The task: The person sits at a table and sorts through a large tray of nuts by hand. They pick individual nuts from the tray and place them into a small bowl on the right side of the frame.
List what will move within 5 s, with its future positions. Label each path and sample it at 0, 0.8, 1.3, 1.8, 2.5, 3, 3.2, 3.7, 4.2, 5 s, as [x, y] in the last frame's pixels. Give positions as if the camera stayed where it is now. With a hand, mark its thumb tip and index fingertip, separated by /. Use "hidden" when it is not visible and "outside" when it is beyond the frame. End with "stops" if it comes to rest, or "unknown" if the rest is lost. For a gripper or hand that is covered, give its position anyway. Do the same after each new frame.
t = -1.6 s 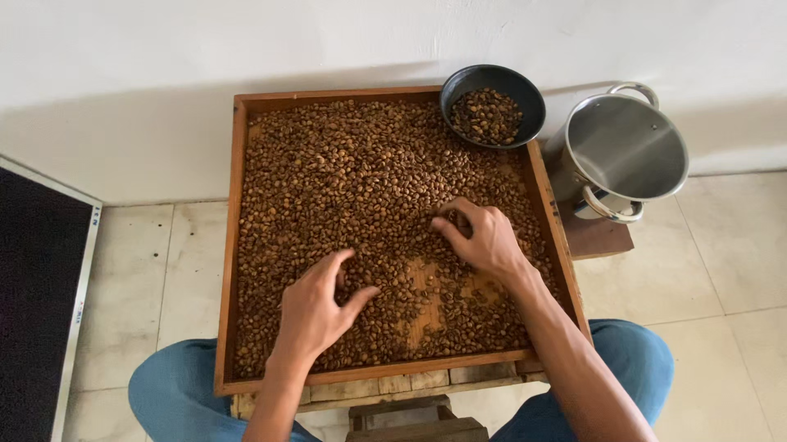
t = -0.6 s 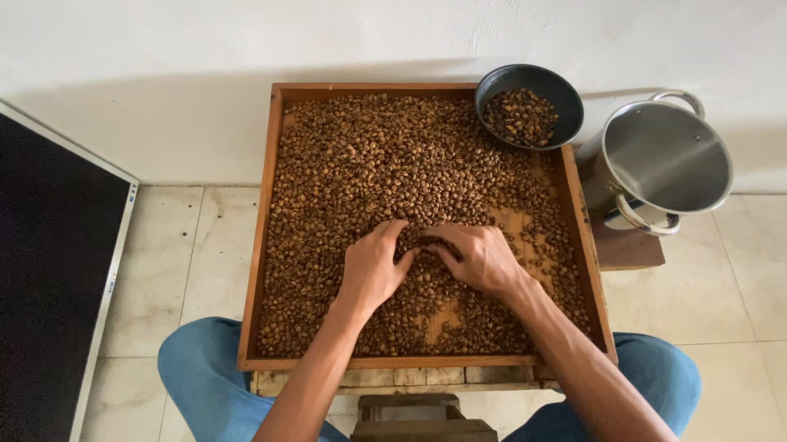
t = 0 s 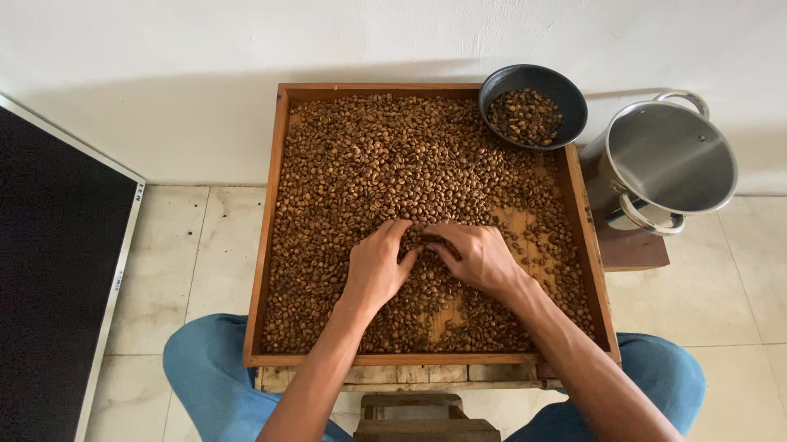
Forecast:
small bunch of brown nuts: hidden [499, 217] [507, 214] [486, 218] [441, 242] [548, 192] [584, 114] hidden hidden hidden
left hand: [410, 251]/[411, 226] [418, 251]/[412, 214] [415, 263]/[425, 261] [422, 266]/[423, 264] [423, 244]/[423, 242] [417, 263]/[423, 256] [411, 250]/[417, 248] [376, 182]/[351, 148] [377, 181]/[345, 148] [402, 203]/[421, 185]
right hand: [432, 244]/[426, 232] [501, 204]/[493, 204] [507, 191]/[495, 206] [470, 212]/[465, 219] [440, 251]/[436, 243] [560, 180]/[559, 173] [616, 95]/[595, 87] [480, 195]/[506, 165] [441, 154]/[477, 130] [453, 189]/[425, 179]

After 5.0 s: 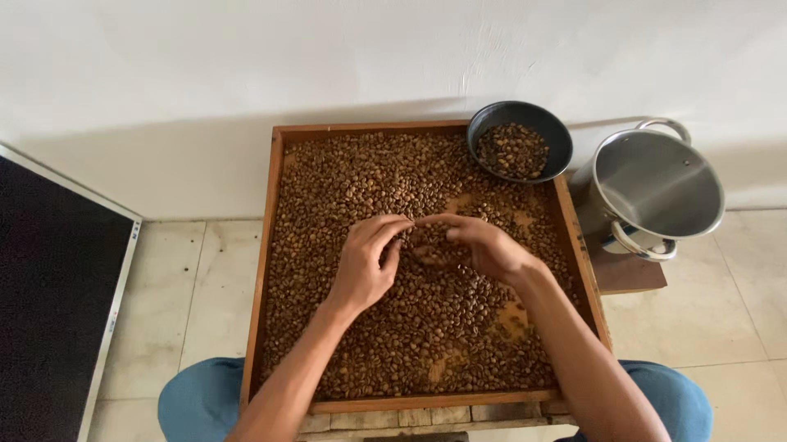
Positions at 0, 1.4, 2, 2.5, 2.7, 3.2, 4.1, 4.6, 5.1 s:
left hand: [397, 243]/[415, 225] [400, 252]/[416, 246] [401, 254]/[408, 243] [396, 247]/[404, 236] [393, 246]/[402, 234] [393, 247]/[403, 225] [393, 246]/[403, 234] stops
right hand: [446, 230]/[419, 219] [435, 267]/[411, 226] [444, 250]/[414, 217] [440, 247]/[409, 229] [438, 241]/[410, 235] [449, 255]/[420, 217] [445, 240]/[444, 215] [458, 217]/[456, 211] [444, 221]/[441, 210]

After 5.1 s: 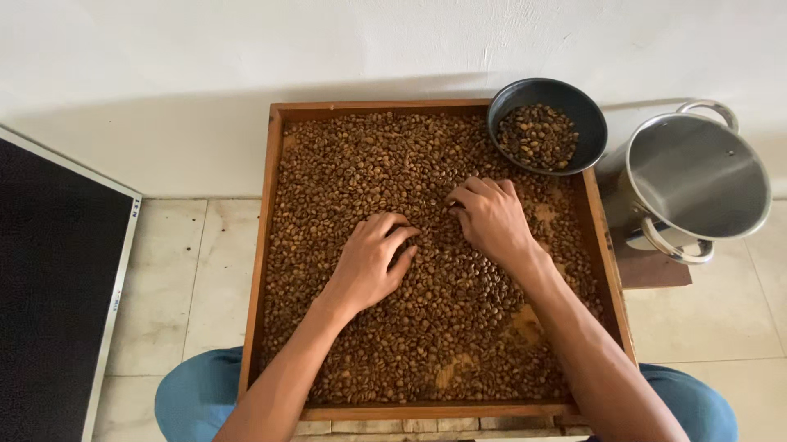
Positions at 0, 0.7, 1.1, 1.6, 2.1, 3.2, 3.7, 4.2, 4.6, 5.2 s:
small brown nut: hidden hidden [437, 228] [564, 149] hidden hidden hidden hidden hidden hidden
small brown nut: hidden hidden hidden hidden hidden hidden hidden [417, 207] [482, 154] hidden
left hand: [413, 246]/[416, 234] [412, 248]/[417, 232] [414, 247]/[419, 231] [481, 342]/[491, 278] [400, 252]/[406, 229] [390, 227]/[358, 186] [391, 224]/[356, 179] [388, 223]/[356, 179] [413, 237]/[393, 190] [416, 246]/[427, 240]
right hand: [456, 214]/[454, 202] [442, 241]/[439, 222] [439, 234]/[435, 221] [565, 141]/[575, 150] [480, 192]/[476, 188] [539, 153]/[546, 125] [415, 208]/[411, 194] [421, 215]/[418, 210] [487, 154]/[483, 149] [427, 217]/[439, 177]

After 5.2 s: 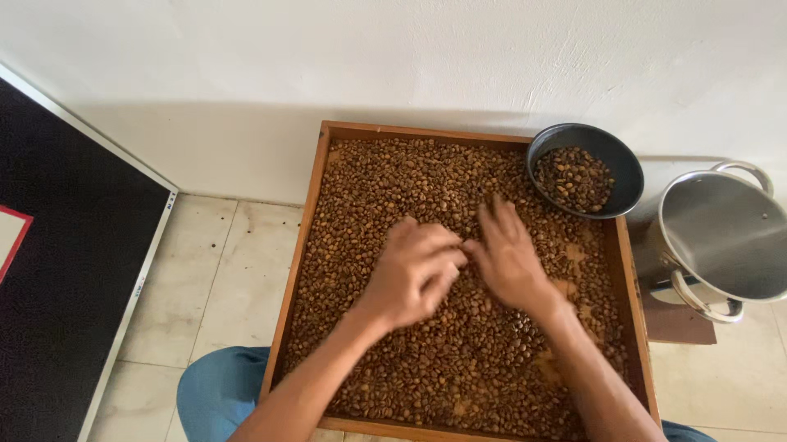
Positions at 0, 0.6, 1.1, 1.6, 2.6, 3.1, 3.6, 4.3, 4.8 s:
left hand: [455, 270]/[464, 265] [418, 239]/[419, 218] [414, 240]/[418, 227] [410, 233]/[422, 226] [421, 249]/[425, 240] [422, 253]/[425, 242] [425, 256]/[426, 245] [421, 253]/[426, 241] [418, 263]/[427, 248]
right hand: [465, 243]/[480, 207] [457, 297]/[432, 272] [484, 252]/[482, 234] [406, 303]/[422, 257] [411, 303]/[434, 259] [478, 241]/[486, 218] [521, 268]/[538, 243] [413, 284]/[432, 241] [487, 292]/[479, 275]

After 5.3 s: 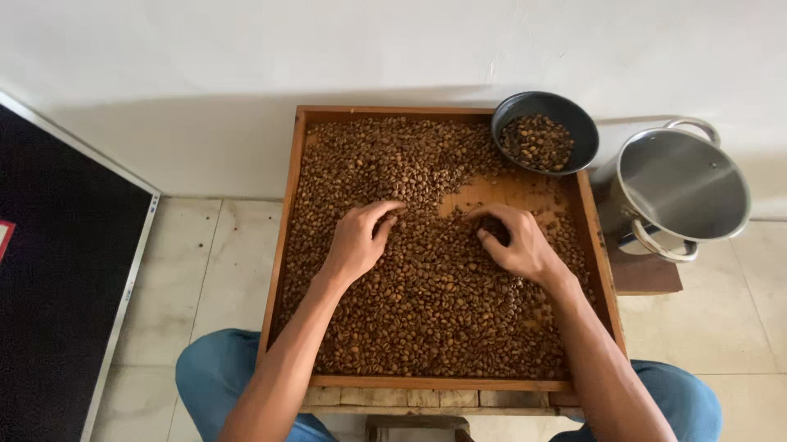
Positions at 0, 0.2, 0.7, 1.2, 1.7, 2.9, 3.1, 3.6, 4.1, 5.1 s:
left hand: [391, 217]/[403, 204] [393, 218]/[405, 207] [395, 253]/[418, 238] [411, 268]/[420, 262] [422, 230]/[425, 230] [416, 241]/[421, 239] [413, 253]/[411, 255] [420, 268]/[423, 255] [410, 270]/[416, 260] [423, 242]/[422, 239]
right hand: [481, 230]/[466, 217] [476, 224]/[468, 219] [470, 229]/[460, 220] [467, 229]/[459, 220] [434, 238]/[426, 229] [439, 277]/[437, 263] [438, 235]/[434, 220] [424, 288]/[419, 244] [454, 239]/[450, 233] [432, 251]/[424, 238]

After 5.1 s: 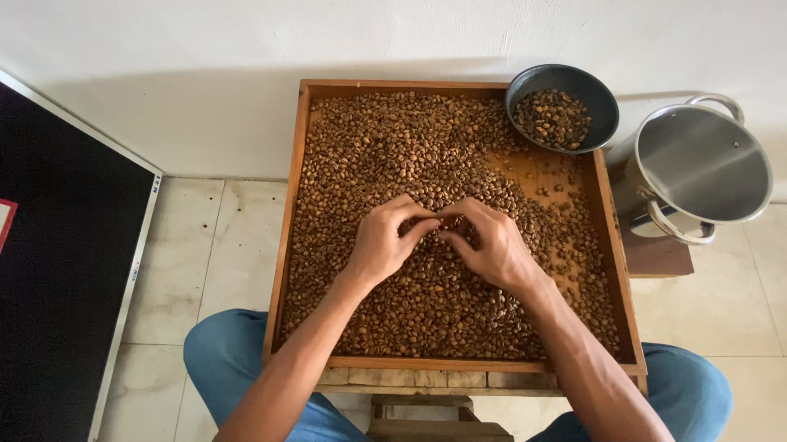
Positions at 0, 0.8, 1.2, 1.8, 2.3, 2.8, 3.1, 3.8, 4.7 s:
left hand: [434, 222]/[433, 219] [401, 215]/[402, 201] [408, 205]/[409, 199] [412, 208]/[416, 198] [433, 225]/[434, 216] [428, 222]/[429, 216] [426, 223]/[428, 217] [449, 262]/[450, 247] [411, 204]/[419, 196]
right hand: [443, 232]/[435, 218] [513, 169]/[510, 152] [460, 213]/[453, 200] [439, 204]/[434, 203] [481, 190]/[464, 194] [469, 214]/[463, 203] [464, 218]/[461, 206] [502, 172]/[493, 196] [482, 240]/[473, 232]

